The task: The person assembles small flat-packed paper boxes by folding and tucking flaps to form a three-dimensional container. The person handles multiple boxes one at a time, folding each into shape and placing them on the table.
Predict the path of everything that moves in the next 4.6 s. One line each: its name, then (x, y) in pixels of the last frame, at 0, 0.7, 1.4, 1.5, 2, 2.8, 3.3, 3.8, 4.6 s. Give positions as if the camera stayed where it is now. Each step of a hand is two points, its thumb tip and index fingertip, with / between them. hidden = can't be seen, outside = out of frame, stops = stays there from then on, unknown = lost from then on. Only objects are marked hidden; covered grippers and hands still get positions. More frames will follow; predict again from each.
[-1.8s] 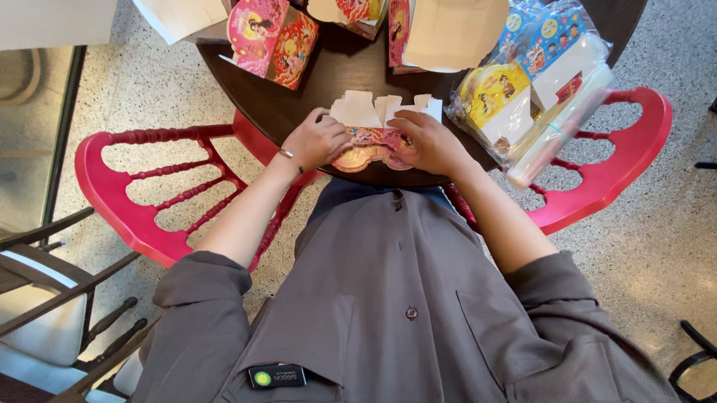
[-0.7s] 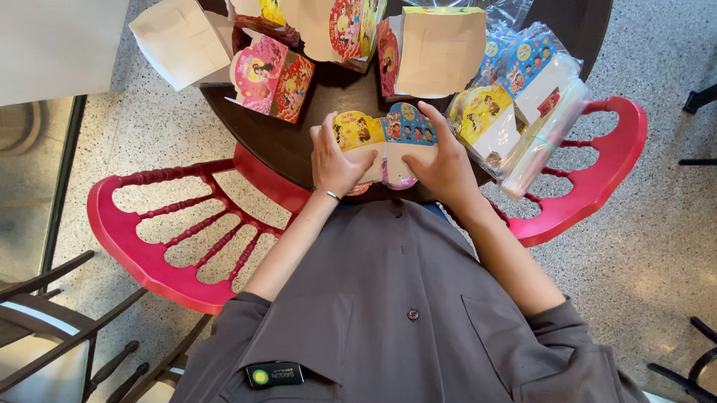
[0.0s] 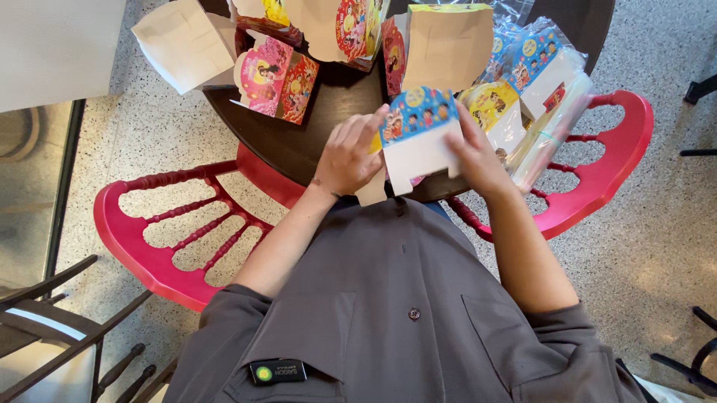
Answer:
colorful cartoon-printed paper box: (409, 143) (376, 173) (370, 185) (368, 172) (369, 167) stops
left hand: (383, 153)/(382, 106) (334, 186)/(347, 155) (325, 194)/(326, 186) (327, 176)/(321, 155) (347, 145)/(353, 133) (350, 159)/(341, 139) (361, 162)/(347, 133) (360, 159)/(361, 138) (356, 146)/(355, 141)
right hand: (440, 131)/(447, 94) (413, 185)/(383, 150) (413, 188)/(410, 183) (412, 181)/(411, 175) (406, 156)/(416, 140) (373, 148)/(373, 122) (374, 155)/(374, 122) (383, 144)/(386, 133) (380, 138)/(377, 137)

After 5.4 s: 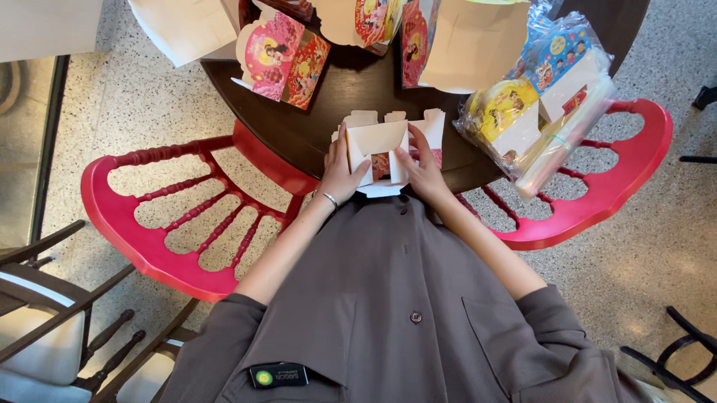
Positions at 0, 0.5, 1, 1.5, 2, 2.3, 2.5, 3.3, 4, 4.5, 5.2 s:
colorful cartoon-printed paper box: (378, 156) (379, 151) (380, 145) (374, 141) (374, 142) (372, 141) (372, 143) (374, 142) (372, 144) (379, 140) (393, 139)
left hand: (370, 161)/(340, 122) (367, 157)/(339, 127) (361, 152)/(331, 119) (364, 163)/(364, 154) (364, 159)/(346, 141) (361, 159)/(337, 127) (362, 157)/(337, 126) (362, 157)/(335, 126) (374, 157)/(335, 126) (370, 154)/(342, 124) (364, 166)/(348, 124)
right hand: (399, 151)/(409, 125) (394, 146)/(406, 115) (414, 140)/(420, 115) (395, 162)/(394, 170) (388, 152)/(400, 169) (386, 153)/(396, 167) (381, 150)/(397, 163) (392, 153)/(387, 139) (394, 157)/(403, 126) (393, 150)/(409, 117) (444, 145)/(444, 105)

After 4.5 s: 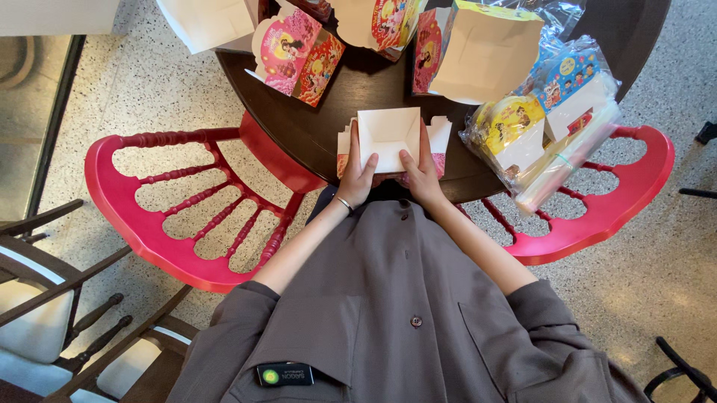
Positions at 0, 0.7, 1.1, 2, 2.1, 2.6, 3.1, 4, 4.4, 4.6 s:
colorful cartoon-printed paper box: (389, 140) (405, 139) (313, 77) (211, 31) stops
colorful cartoon-printed paper box: (435, 137) (435, 137) (435, 137) (435, 137) (435, 137) (383, 149) (386, 151) (400, 155) (387, 160) (386, 164)
stack of flat pink printed paper boxes: (437, 146) (437, 146) (437, 146) (437, 146) (437, 146) (376, 154) (383, 168) (426, 205) stops
left hand: (379, 153)/(354, 121) (375, 163)/(363, 120) (290, 110)/(270, 80) (190, 57)/(195, 43) (194, 88)/(207, 76) (356, 183)/(329, 143) (352, 184)/(342, 139) (344, 167)/(349, 160) (343, 142)/(330, 123) (351, 144)/(324, 120)
right hand: (402, 151)/(420, 119) (457, 148)/(459, 109) (375, 100)/(376, 79) (300, 74)/(293, 63) (352, 112)/(347, 104) (386, 177)/(386, 145) (388, 179)/(383, 149) (432, 181)/(447, 149) (420, 163)/(422, 155) (420, 164)/(426, 143)

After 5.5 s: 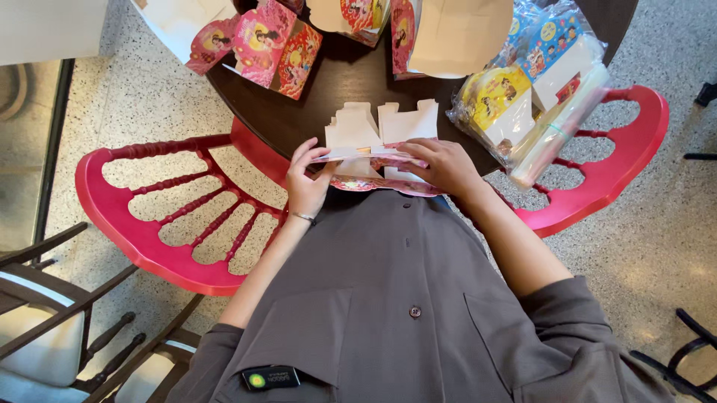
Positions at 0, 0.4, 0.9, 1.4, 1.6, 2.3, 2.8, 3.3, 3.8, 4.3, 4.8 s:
colorful cartoon-printed paper box: (372, 157) (359, 129) (361, 116) (366, 104) (364, 102) (388, 95) (358, 92) (357, 119) (366, 157) (359, 143) (346, 146)
left hand: (334, 162)/(328, 151) (379, 152)/(360, 99) (341, 120)/(369, 109) (366, 111)/(344, 89) (379, 132)/(323, 88) (364, 145)/(316, 85) (384, 149)/(337, 85) (324, 141)/(298, 82) (366, 204)/(354, 140) (350, 138)/(340, 116) (336, 127)/(367, 128)
right hand: (408, 162)/(402, 149) (416, 147)/(411, 138) (439, 175)/(438, 140) (421, 151)/(422, 142) (414, 150)/(415, 141) (421, 149)/(430, 143) (397, 151)/(404, 147) (412, 130)/(424, 126) (399, 133)/(403, 126) (381, 143)/(373, 129) (416, 162)/(417, 138)

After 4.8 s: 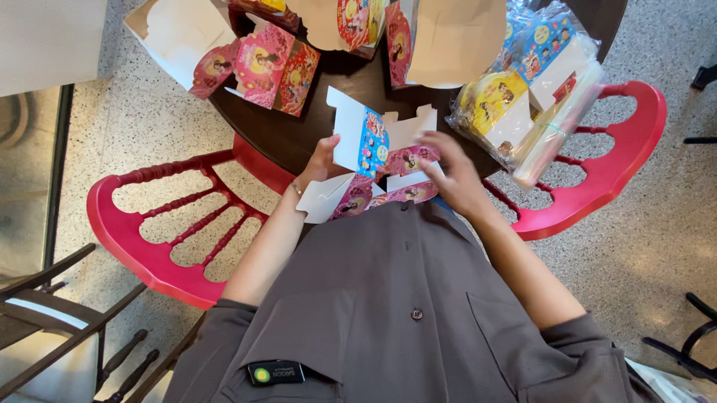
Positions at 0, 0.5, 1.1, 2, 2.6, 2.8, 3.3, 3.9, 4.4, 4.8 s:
colorful cartoon-printed paper box: (347, 157) (300, 127) (355, 160) (385, 159) (385, 155) (384, 152) (381, 148) stops
stack of flat pink printed paper boxes: (401, 154) (395, 147) (412, 127) stops
left hand: (336, 136)/(366, 134) (253, 140)/(323, 97) (381, 179)/(332, 125) (377, 148)/(355, 97) (351, 148)/(363, 142) (360, 146)/(362, 143) (370, 120)/(370, 117) (354, 154)/(342, 123) (357, 140)/(343, 114) (360, 140)/(341, 112)
right hand: (418, 166)/(417, 142) (425, 152)/(445, 102) (377, 178)/(376, 135) (416, 135)/(412, 127) (425, 148)/(413, 137) (414, 140)/(406, 131) (400, 129)/(404, 125) (403, 165)/(408, 142) (397, 151)/(405, 164) (400, 148)/(405, 158)

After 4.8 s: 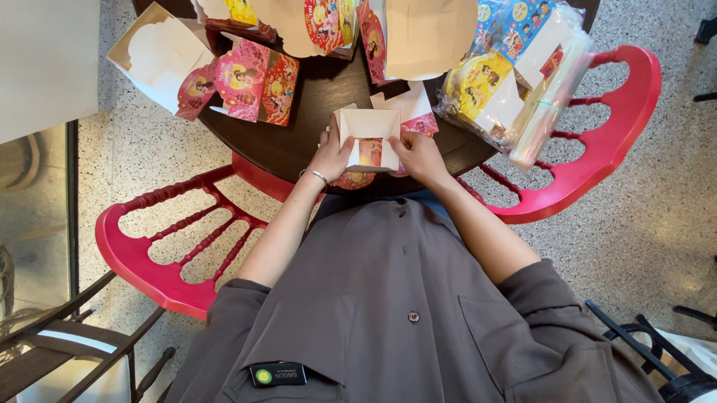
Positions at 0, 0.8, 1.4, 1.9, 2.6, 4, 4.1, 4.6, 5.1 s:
left hand: (354, 137)/(332, 111) (358, 150)/(331, 108) (363, 146)/(334, 102) (363, 148)/(340, 104) (343, 129)/(328, 101) (360, 144)/(351, 154) (360, 142)/(349, 151) (356, 142)/(344, 142) (359, 137)/(334, 122)
right hand: (392, 139)/(400, 149) (395, 143)/(410, 155) (397, 136)/(409, 147) (389, 134)/(400, 103) (405, 128)/(411, 100) (387, 144)/(392, 161) (385, 144)/(391, 158) (382, 144)/(395, 157) (383, 141)/(397, 114)

